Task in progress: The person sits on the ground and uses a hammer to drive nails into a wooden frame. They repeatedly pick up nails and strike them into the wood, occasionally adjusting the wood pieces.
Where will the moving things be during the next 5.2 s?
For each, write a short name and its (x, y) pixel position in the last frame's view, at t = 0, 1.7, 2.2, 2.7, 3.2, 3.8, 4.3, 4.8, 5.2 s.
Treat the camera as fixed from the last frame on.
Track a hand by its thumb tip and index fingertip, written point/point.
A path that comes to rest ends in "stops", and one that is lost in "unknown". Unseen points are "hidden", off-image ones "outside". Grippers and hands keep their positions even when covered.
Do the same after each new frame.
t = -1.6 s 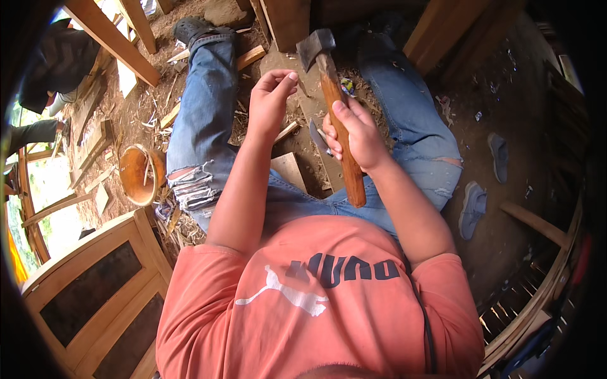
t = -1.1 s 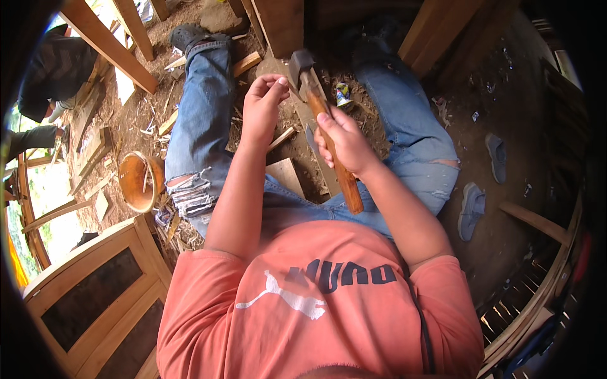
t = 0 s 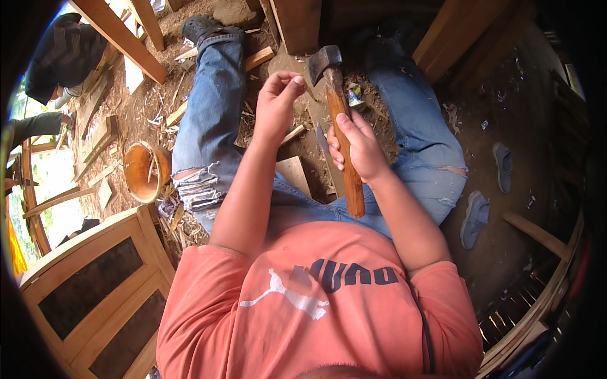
thin wooden stick: (309, 92) hidden (317, 81) (313, 87) (308, 93) stops
left hand: (298, 79)/(299, 78) (308, 71)/(307, 73) (306, 72)/(305, 74) (305, 73)/(306, 75) (299, 76)/(301, 77) (296, 76)/(298, 77) (296, 76)/(298, 77) (300, 78)/(301, 78) (301, 78)/(302, 78)
right hand: (339, 120)/(329, 120) (340, 106)/(327, 99) (346, 103)/(334, 105) (340, 113)/(330, 113) (339, 113)/(322, 115) (332, 109)/(317, 111) (337, 107)/(320, 106) (342, 115)/(323, 112) (334, 118)/(319, 122)

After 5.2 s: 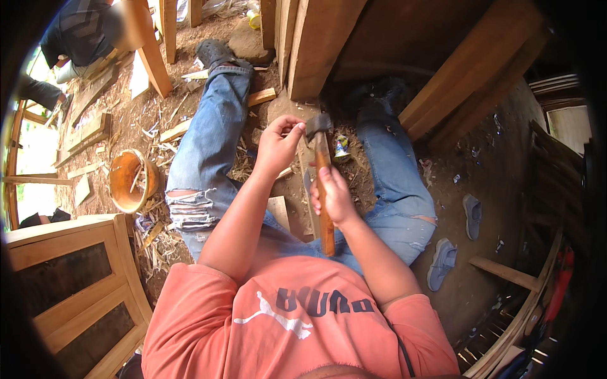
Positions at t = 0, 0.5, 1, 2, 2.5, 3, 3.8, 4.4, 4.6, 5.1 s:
hatchet with wooden handle: (323, 180) (326, 180) (328, 174) (329, 180) (328, 182) (350, 189) (362, 149) (346, 171) (344, 172) (339, 173)
left hand: (302, 126)/(302, 126) (302, 126)/(303, 126) (303, 127)/(304, 126) (304, 128)/(305, 129) (303, 126)/(302, 127) (316, 130)/(316, 127) (309, 131)/(312, 128) (310, 142)/(312, 138) (306, 139)/(308, 135) (301, 117)/(303, 117)
right hand: (326, 166)/(311, 167) (333, 163)/(316, 172) (333, 159)/(319, 171) (333, 162)/(319, 177) (336, 164)/(322, 177) (352, 167)/(341, 180) (351, 145)/(355, 129) (337, 172)/(343, 149) (334, 168)/(338, 153) (329, 166)/(329, 168)

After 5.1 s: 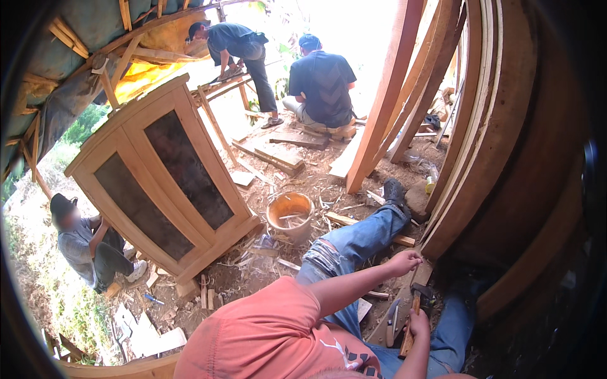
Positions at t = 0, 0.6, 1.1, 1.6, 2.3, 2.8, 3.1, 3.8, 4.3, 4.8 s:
hatchet with wooden handle: (414, 319) (416, 320) (417, 324) (417, 321) (413, 319) (417, 314) (419, 314) (423, 314) (426, 321) (424, 323)
thin wooden stick: (414, 273) (414, 276) hidden hidden hidden (414, 273) (419, 272) (382, 296) (366, 305) (384, 290)
left hand: (421, 261)/(421, 263) (420, 265)/(419, 266) (418, 262)/(419, 262) (421, 266)/(422, 266) (426, 262)/(427, 264) (417, 258)/(418, 257) (416, 261)/(416, 261) (392, 277)/(393, 274) (373, 290)/(367, 288) (386, 271)/(383, 270)
right hand: (411, 310)/(410, 312) (413, 312)/(411, 314) (415, 314)/(413, 316) (415, 315)/(413, 316) (408, 314)/(417, 309) (423, 302)/(419, 303) (430, 298)/(419, 299) (434, 301)/(424, 302) (439, 305)/(430, 305) (437, 305)/(428, 306)

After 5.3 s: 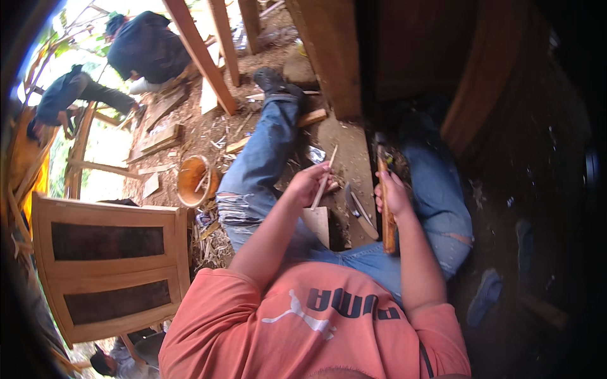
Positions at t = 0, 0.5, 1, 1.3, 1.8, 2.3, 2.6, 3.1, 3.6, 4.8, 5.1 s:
hatchet with wooden handle: (386, 192) (385, 181) (397, 176) (398, 176) (400, 186) (403, 183) (404, 184) (405, 183) (404, 186) (390, 200) (393, 199)
thin wooden stick: (325, 176) (354, 190) (361, 188) (359, 187) (358, 188) hidden hidden hidden hidden (366, 156) (364, 156)
left hand: (326, 167)/(331, 164) (353, 186)/(357, 186) (339, 207)/(342, 207) (336, 206)/(339, 203) (331, 206)/(334, 204) (328, 164)/(324, 165) (341, 152)/(338, 153) (349, 159)/(348, 158) (358, 149)/(355, 145) (358, 144)/(356, 142) (364, 146)/(361, 143)
right hand: (383, 172)/(376, 176) (372, 171)/(379, 167) (385, 167)/(393, 162) (387, 168)/(394, 161) (396, 164)/(399, 160) (400, 167)/(400, 164) (402, 167)/(401, 164) (404, 163)/(403, 163) (405, 164)/(403, 167) (390, 176)/(383, 174) (400, 168)/(389, 175)

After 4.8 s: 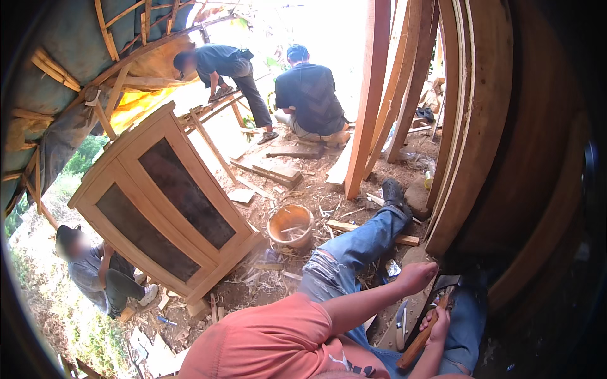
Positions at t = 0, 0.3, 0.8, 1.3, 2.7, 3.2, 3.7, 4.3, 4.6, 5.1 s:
hatchet with wooden handle: (430, 324) (432, 325) (430, 326) (421, 319) (421, 314) (420, 312) (425, 311) (427, 310) (420, 316) (426, 312)
left hand: (434, 273)/(434, 271) (437, 276)/(436, 273) (439, 271)/(439, 270) (426, 260)/(426, 260) (425, 268)/(423, 270) (426, 268)/(425, 268) (428, 267)/(427, 268) stops
right hand: (441, 306)/(436, 303) (450, 304)/(439, 307) (446, 301)/(435, 308) (434, 300)/(424, 301) (436, 294)/(422, 300) (432, 293)/(419, 300) (437, 294)/(422, 301) (439, 295)/(424, 301) (433, 296)/(421, 303) (438, 296)/(424, 303)

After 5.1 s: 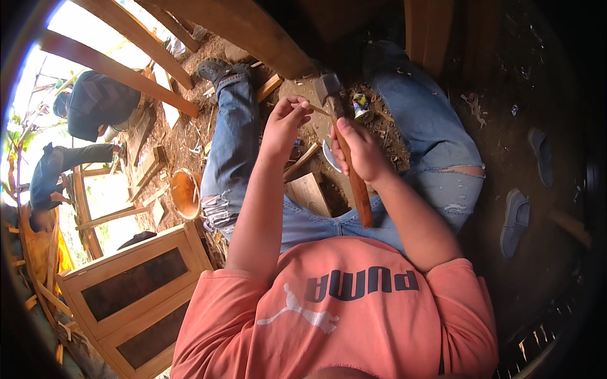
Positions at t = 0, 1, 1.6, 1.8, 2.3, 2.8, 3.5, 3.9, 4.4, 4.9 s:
hatchet with wooden handle: (347, 148) (346, 157) (348, 157) (346, 154) (354, 142) (363, 137) (363, 139) (365, 145) (394, 155) (390, 143)
thin wooden stick: (320, 110) (312, 111) (316, 112) (314, 111) (317, 109) (293, 110) (295, 107) (292, 110) (289, 121) (300, 115)
left hand: (304, 103)/(306, 102) (297, 105)/(299, 105) (303, 108)/(304, 107) (304, 108)/(305, 107) (297, 104)/(301, 102) (239, 107)/(247, 103) (303, 119)/(310, 115) (307, 118)/(314, 119) (283, 148)/(294, 139) (293, 143)/(302, 135)
right hand: (340, 119)/(334, 140) (333, 123)/(330, 144) (338, 123)/(334, 146) (336, 122)/(332, 145) (345, 112)/(341, 133) (343, 113)/(350, 124) (345, 121)/(352, 120) (348, 120)/(352, 128) (381, 138)/(390, 125) (356, 169)/(365, 161)

